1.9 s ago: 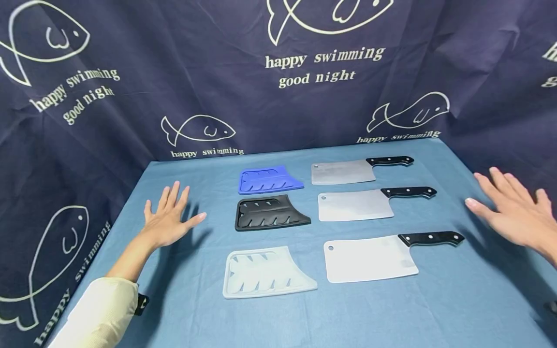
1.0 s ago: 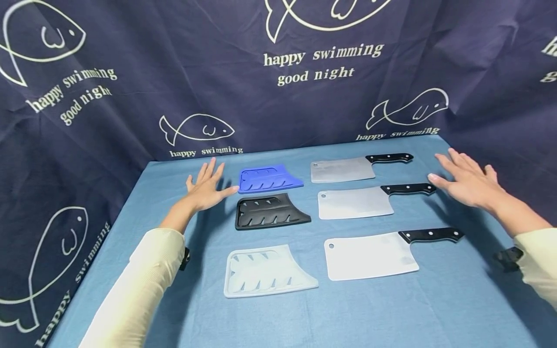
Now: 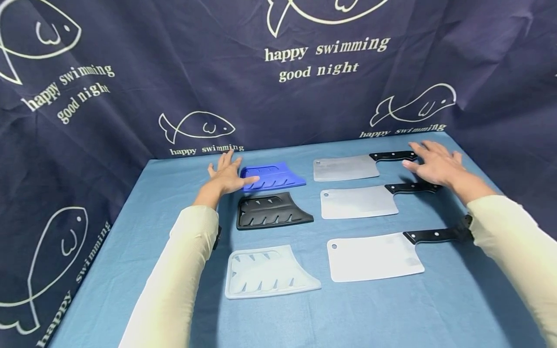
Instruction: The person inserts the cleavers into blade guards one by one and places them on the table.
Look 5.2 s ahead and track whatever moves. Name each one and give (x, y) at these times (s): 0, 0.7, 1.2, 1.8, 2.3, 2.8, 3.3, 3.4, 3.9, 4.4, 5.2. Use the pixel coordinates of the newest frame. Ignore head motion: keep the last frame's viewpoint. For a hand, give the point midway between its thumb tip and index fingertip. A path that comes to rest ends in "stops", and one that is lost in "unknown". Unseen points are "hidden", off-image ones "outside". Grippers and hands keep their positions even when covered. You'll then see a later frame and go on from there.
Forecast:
blue blade guard: (270, 177) (270, 177) (274, 176) (275, 177) (276, 177) (276, 176) (273, 171) (273, 169) (267, 166) (268, 177) (273, 177)
cleaver with black handle: (359, 166) (359, 166) (359, 166) (360, 166) (361, 167) (361, 168) (364, 163) (367, 161) (375, 153) (382, 151) (381, 159)
left hand: (254, 167) (268, 170) (276, 172) (280, 176) (281, 176) (281, 176) (278, 171) (278, 170) (271, 168) (274, 178) (280, 178)
right hand: (413, 149) (399, 153) (395, 156) (387, 156) (387, 158) (389, 158) (396, 151) (399, 149) (420, 142) (430, 135) (428, 140)

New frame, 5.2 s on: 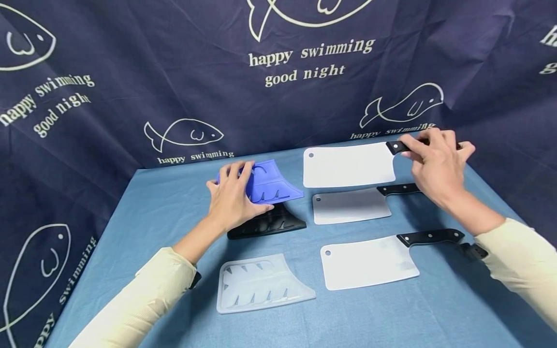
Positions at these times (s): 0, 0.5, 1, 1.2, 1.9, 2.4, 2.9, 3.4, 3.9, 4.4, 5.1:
blue blade guard: (261, 185) (262, 186) (262, 184) (262, 183) (263, 185) (263, 187) (269, 184) (275, 188) (276, 186) (277, 181) (283, 184)
cleaver with black handle: (370, 162) (365, 164) (367, 164) (368, 164) (367, 166) (365, 167) (354, 170) (347, 175) (347, 175) (341, 169) (335, 170)
left hand: (268, 184) (270, 185) (270, 184) (270, 184) (271, 185) (271, 186) (278, 184) (285, 189) (286, 186) (285, 181) (294, 184)
right hand: (416, 142) (411, 143) (416, 143) (417, 143) (411, 144) (407, 145) (394, 146) (383, 149) (383, 147) (377, 145) (363, 149)

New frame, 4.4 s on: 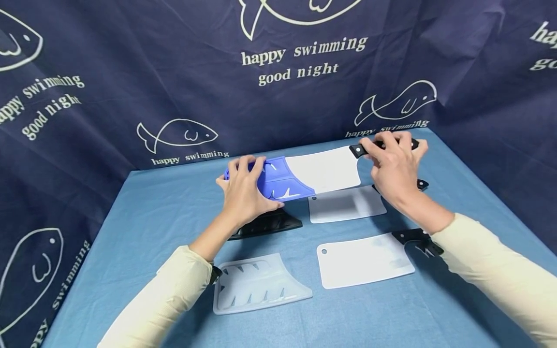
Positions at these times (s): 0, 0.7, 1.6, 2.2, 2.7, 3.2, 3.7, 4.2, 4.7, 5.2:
blue blade guard: (272, 181) (278, 184) (290, 182) (291, 181) (291, 180) (291, 175) stops
cleaver with black handle: (336, 167) (329, 169) (315, 167) (316, 166) (316, 164) (314, 161) (313, 158) (313, 159) (313, 160) (311, 165)
left hand: (280, 180) (289, 183) (299, 181) (300, 181) (300, 179) (300, 174) (299, 168) (298, 168) (299, 169) (298, 173)
right hand: (371, 143) (357, 147) (338, 152) (339, 150) (337, 151) (336, 149) (336, 146) (334, 148) (331, 151) (328, 157)

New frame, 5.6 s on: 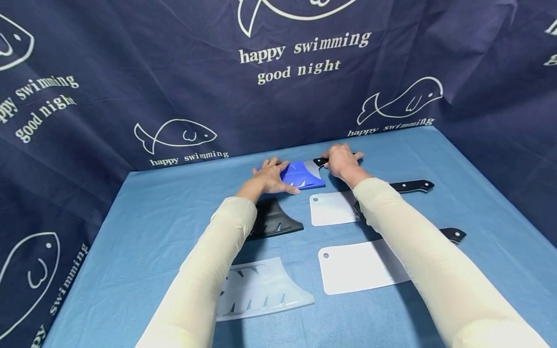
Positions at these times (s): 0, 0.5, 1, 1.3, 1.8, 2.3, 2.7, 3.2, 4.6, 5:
cleaver with black handle: (347, 207) (347, 207) (347, 207) (347, 207) (347, 207) (347, 207) (347, 207) (371, 207) stops
left hand: (299, 175) (299, 176) (298, 173) (291, 178) (279, 200) (266, 215) (264, 221) stops
right hand: (329, 159) (329, 160) (331, 158) (340, 159) (363, 167) (386, 178) (398, 185) (400, 187) (398, 188) (405, 184)

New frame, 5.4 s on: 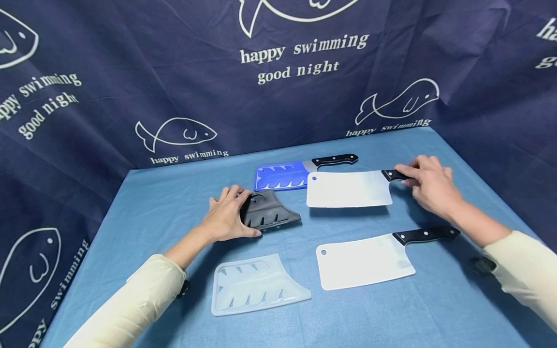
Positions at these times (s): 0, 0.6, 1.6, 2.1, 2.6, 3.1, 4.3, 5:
black blade guard: (259, 212) (259, 203) (259, 202) (258, 203) (261, 206) (275, 207) (272, 210) (269, 207)
cleaver with black handle: (368, 188) (368, 182) (368, 184) (369, 186) (367, 188) (348, 197) (341, 193) (341, 191)
left hand: (262, 212) (262, 206) (263, 204) (261, 205) (264, 207) (276, 209) (273, 211) (271, 207)
right hand: (413, 175) (413, 167) (415, 167) (419, 167) (414, 169) (391, 177) (386, 174) (386, 171)

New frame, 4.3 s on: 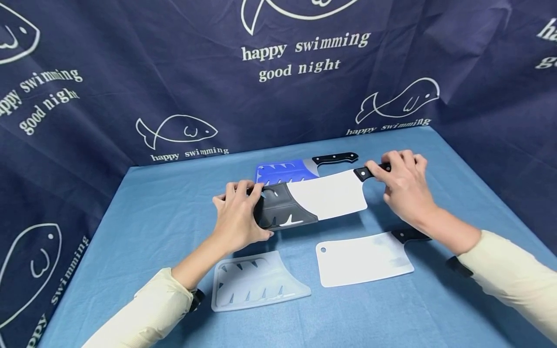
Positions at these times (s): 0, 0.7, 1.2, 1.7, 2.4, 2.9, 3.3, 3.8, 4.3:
black blade guard: (272, 208) (270, 204) (297, 206) (295, 204) (294, 203) (296, 204) (298, 208) (297, 217) (296, 218)
cleaver with black handle: (341, 191) (342, 189) (326, 191) (324, 190) (324, 188) (323, 190) (322, 196) (320, 206) (319, 207)
left hand: (274, 209) (272, 205) (297, 208) (298, 207) (297, 206) (299, 206) (299, 210) (298, 222) (298, 221)
right hand: (386, 173) (386, 169) (361, 181) (357, 180) (355, 178) (352, 179) (346, 186) (345, 197) (342, 199)

